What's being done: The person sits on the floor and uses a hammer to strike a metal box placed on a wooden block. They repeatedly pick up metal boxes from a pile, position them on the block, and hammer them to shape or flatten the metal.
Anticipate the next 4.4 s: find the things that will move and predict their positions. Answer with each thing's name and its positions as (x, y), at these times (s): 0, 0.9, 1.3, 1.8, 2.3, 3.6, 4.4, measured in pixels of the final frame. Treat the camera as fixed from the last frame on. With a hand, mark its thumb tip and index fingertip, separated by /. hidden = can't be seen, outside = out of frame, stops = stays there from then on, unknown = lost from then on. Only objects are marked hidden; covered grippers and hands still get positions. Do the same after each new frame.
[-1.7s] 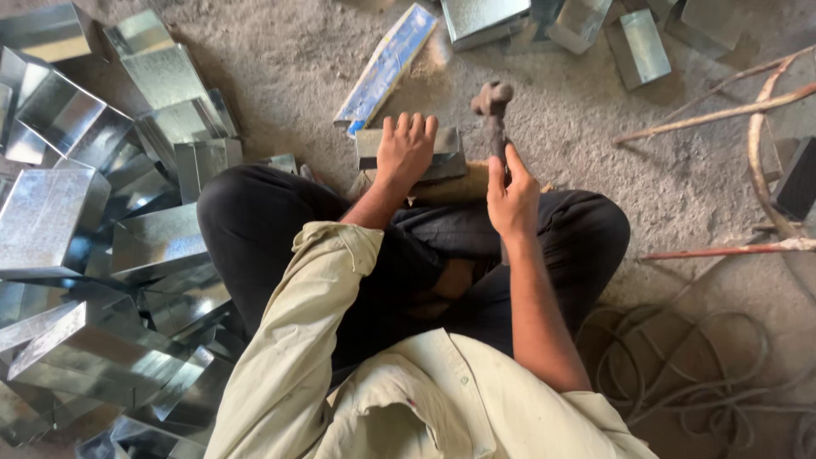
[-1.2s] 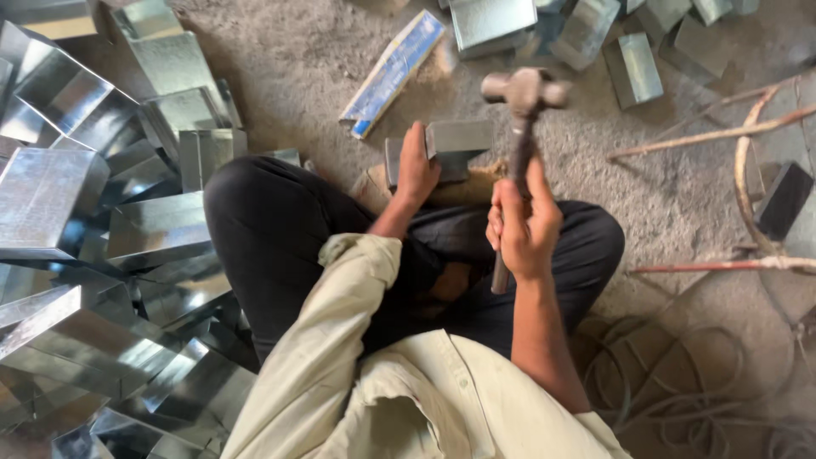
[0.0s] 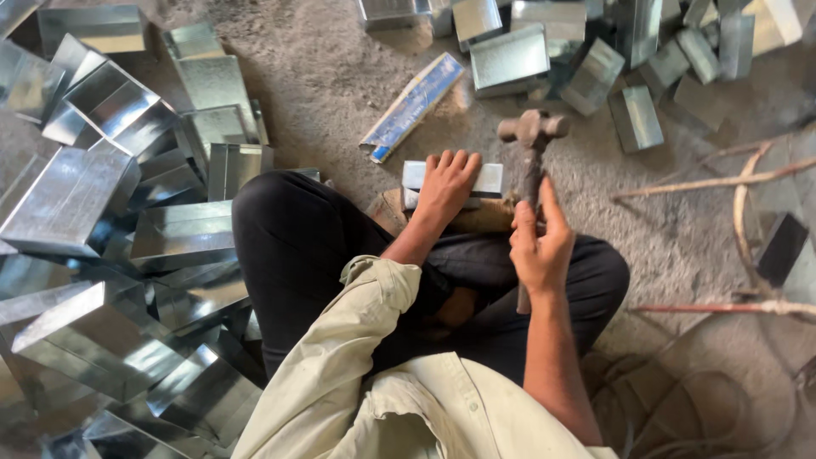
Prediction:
ball-peen hammer: (532, 179) (522, 213) (543, 201) (573, 215) (539, 218) (481, 212) (516, 199)
open sheet-metal box: (453, 180) (447, 167) (444, 162) (440, 177) (434, 181) (474, 170) (442, 187)
left hand: (462, 178)/(468, 167) (468, 201)/(454, 186) (465, 194)/(451, 181) (474, 167)/(446, 175) (466, 162)/(435, 183) (434, 161)/(439, 182) (474, 165)/(450, 182)
right hand: (520, 206)/(538, 174) (513, 234)/(533, 210) (528, 231)/(551, 209) (554, 246)/(585, 223) (529, 243)/(545, 219) (486, 237)/(494, 210) (523, 223)/(537, 198)

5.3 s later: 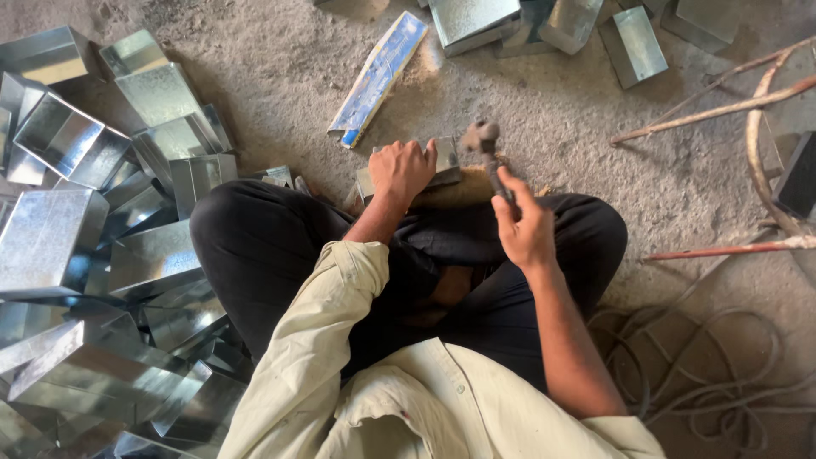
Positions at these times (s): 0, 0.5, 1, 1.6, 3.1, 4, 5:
ball-peen hammer: (493, 170) (493, 183) (479, 196) (474, 182) (492, 168) (457, 141) (441, 160)
open sheet-metal box: (407, 168) (409, 163) (387, 148) (399, 179) (455, 146) stops
left hand: (434, 139)/(414, 158) (438, 145)/(415, 165) (418, 153)/(427, 129) (400, 158)/(413, 143) (427, 158)/(414, 124) (423, 159)/(412, 132) (424, 160)/(415, 136)
right hand: (500, 193)/(507, 165) (490, 209)/(499, 186) (473, 213)/(486, 188) (474, 213)/(486, 184) (484, 213)/(514, 157) (459, 176)/(471, 119) (455, 185)/(460, 138)

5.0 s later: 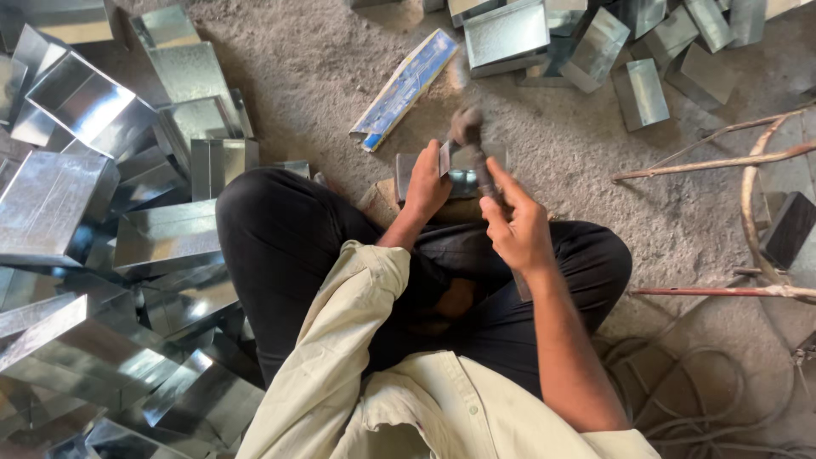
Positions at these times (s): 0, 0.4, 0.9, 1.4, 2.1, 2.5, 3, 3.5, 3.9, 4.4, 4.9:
ball-peen hammer: (482, 172) (545, 177) (522, 193) (520, 202) (527, 219) (512, 218) (579, 226) (531, 201) (502, 194) (618, 222) (577, 206)
open sheet-metal box: (474, 166) (424, 166) (419, 174) (425, 161) (428, 156) (428, 151) (418, 157) (416, 144) (419, 143) (417, 168) (416, 171)
left hand: (444, 171)/(441, 147) (440, 153)/(444, 141) (425, 151)/(431, 128) (453, 188)/(437, 175) (446, 170)/(436, 175) (448, 164)/(438, 171) (457, 146)/(434, 161) (427, 186)/(430, 167) (432, 182)/(433, 163) (459, 144)/(437, 164) (458, 147)/(437, 167)
right hand: (492, 198)/(504, 154) (536, 206)/(564, 166) (508, 215)/(531, 185) (503, 233)/(525, 202) (509, 252)/(537, 223) (503, 243)/(519, 212) (552, 255)/(597, 220) (516, 236)/(544, 203) (495, 227)/(510, 195) (580, 258)/(633, 236) (554, 246)/(591, 219)

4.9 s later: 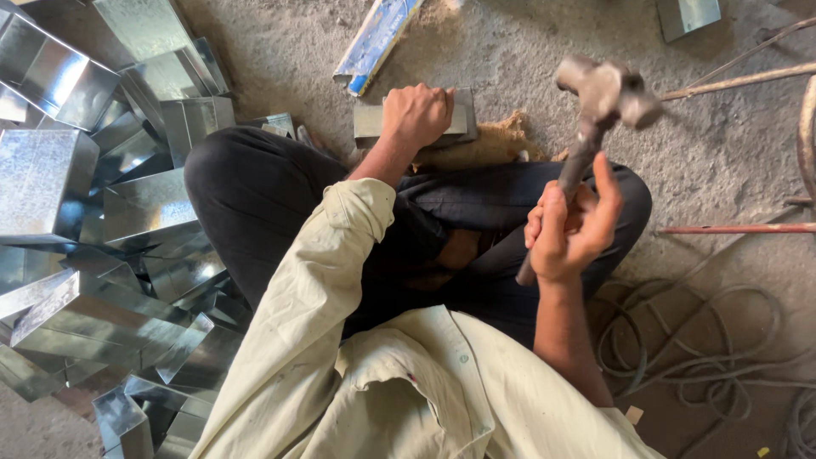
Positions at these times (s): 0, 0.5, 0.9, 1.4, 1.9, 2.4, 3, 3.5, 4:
ball-peen hammer: (581, 150) (501, 192) (512, 190) (475, 183) (503, 173) (472, 168) (461, 172) (465, 177) (445, 170)
open sheet-metal box: (408, 121) (411, 121) (457, 112) (458, 112) (371, 116) (395, 115) (391, 94) hidden hidden
left hand: (452, 90)/(431, 115) (457, 86)/(436, 110) (420, 111)/(434, 105) (416, 104)/(434, 104) (443, 97)/(433, 92) (435, 123)/(443, 87) (369, 99)/(347, 83) (401, 111)/(392, 44) (108, 256)/(55, 244)
right hand: (556, 198)/(598, 164) (495, 222)/(510, 187) (501, 232)/(534, 193) (471, 218)/(488, 179) (493, 190)/(512, 156) (459, 180)/(482, 152) (449, 188)/(468, 159) (455, 190)/(475, 166) (425, 183)/(446, 156)

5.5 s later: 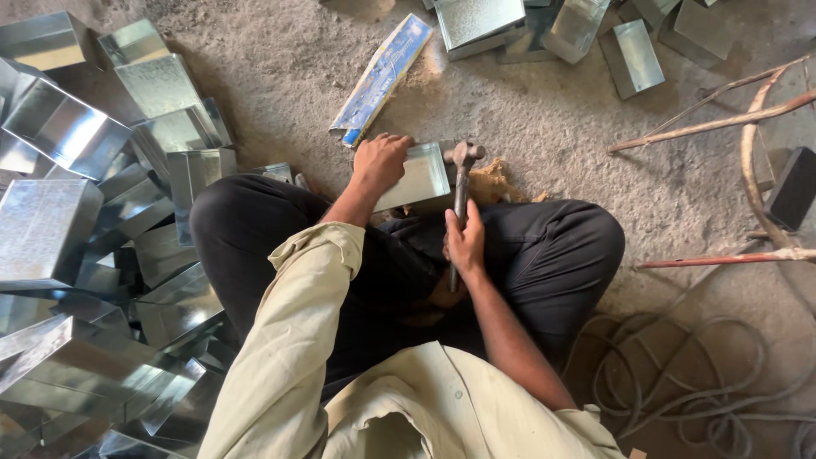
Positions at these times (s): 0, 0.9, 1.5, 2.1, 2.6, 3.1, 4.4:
ball-peen hammer: (460, 195) (479, 172) (486, 184) (445, 160) (479, 164) (472, 172) (482, 191)
open sheet-metal box: (404, 177) (399, 159) (402, 154) (444, 151) (408, 162) (395, 160) (399, 147)
left hand: (401, 162)/(412, 134) (416, 151)/(419, 138) (412, 155)/(409, 136) (410, 164)/(403, 138) (413, 154)/(414, 140) (410, 148)/(412, 139) (415, 177)/(413, 169)
right hand: (448, 210)/(456, 204) (477, 188)/(491, 165) (474, 211)/(487, 176) (447, 201)/(457, 163) (473, 201)/(490, 160) (467, 199)/(476, 172) (471, 223)/(485, 202)

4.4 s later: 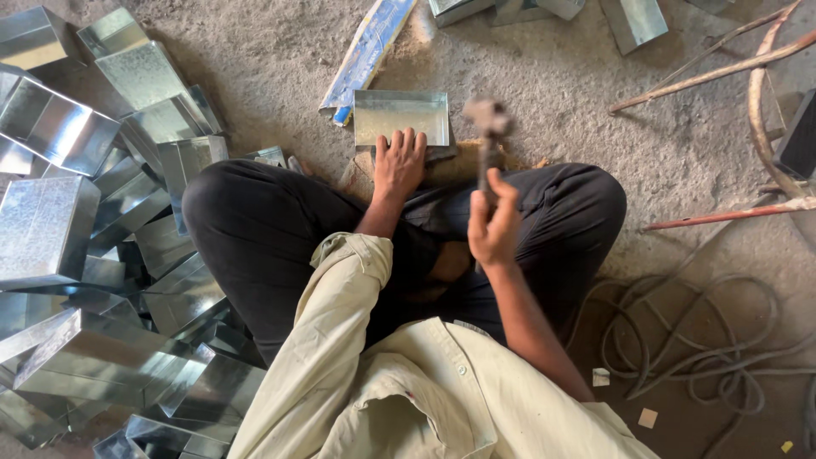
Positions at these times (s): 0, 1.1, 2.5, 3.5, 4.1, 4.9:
ball-peen hammer: (487, 159) (552, 161) (481, 172) (498, 161) (500, 132) (531, 124)
open sheet-metal box: (400, 119) (398, 145) (417, 130) (385, 159) (392, 137) (444, 128)
left hand: (418, 149)/(416, 141) (425, 111)/(409, 138) (393, 123)/(397, 139) (396, 133)/(402, 114) (413, 130)/(421, 106) (416, 142)/(410, 115)
right hand: (477, 193)/(491, 171) (527, 209)/(547, 184) (477, 209)/(494, 173) (483, 204)/(503, 178) (490, 182)/(509, 147) (503, 196)/(538, 150)

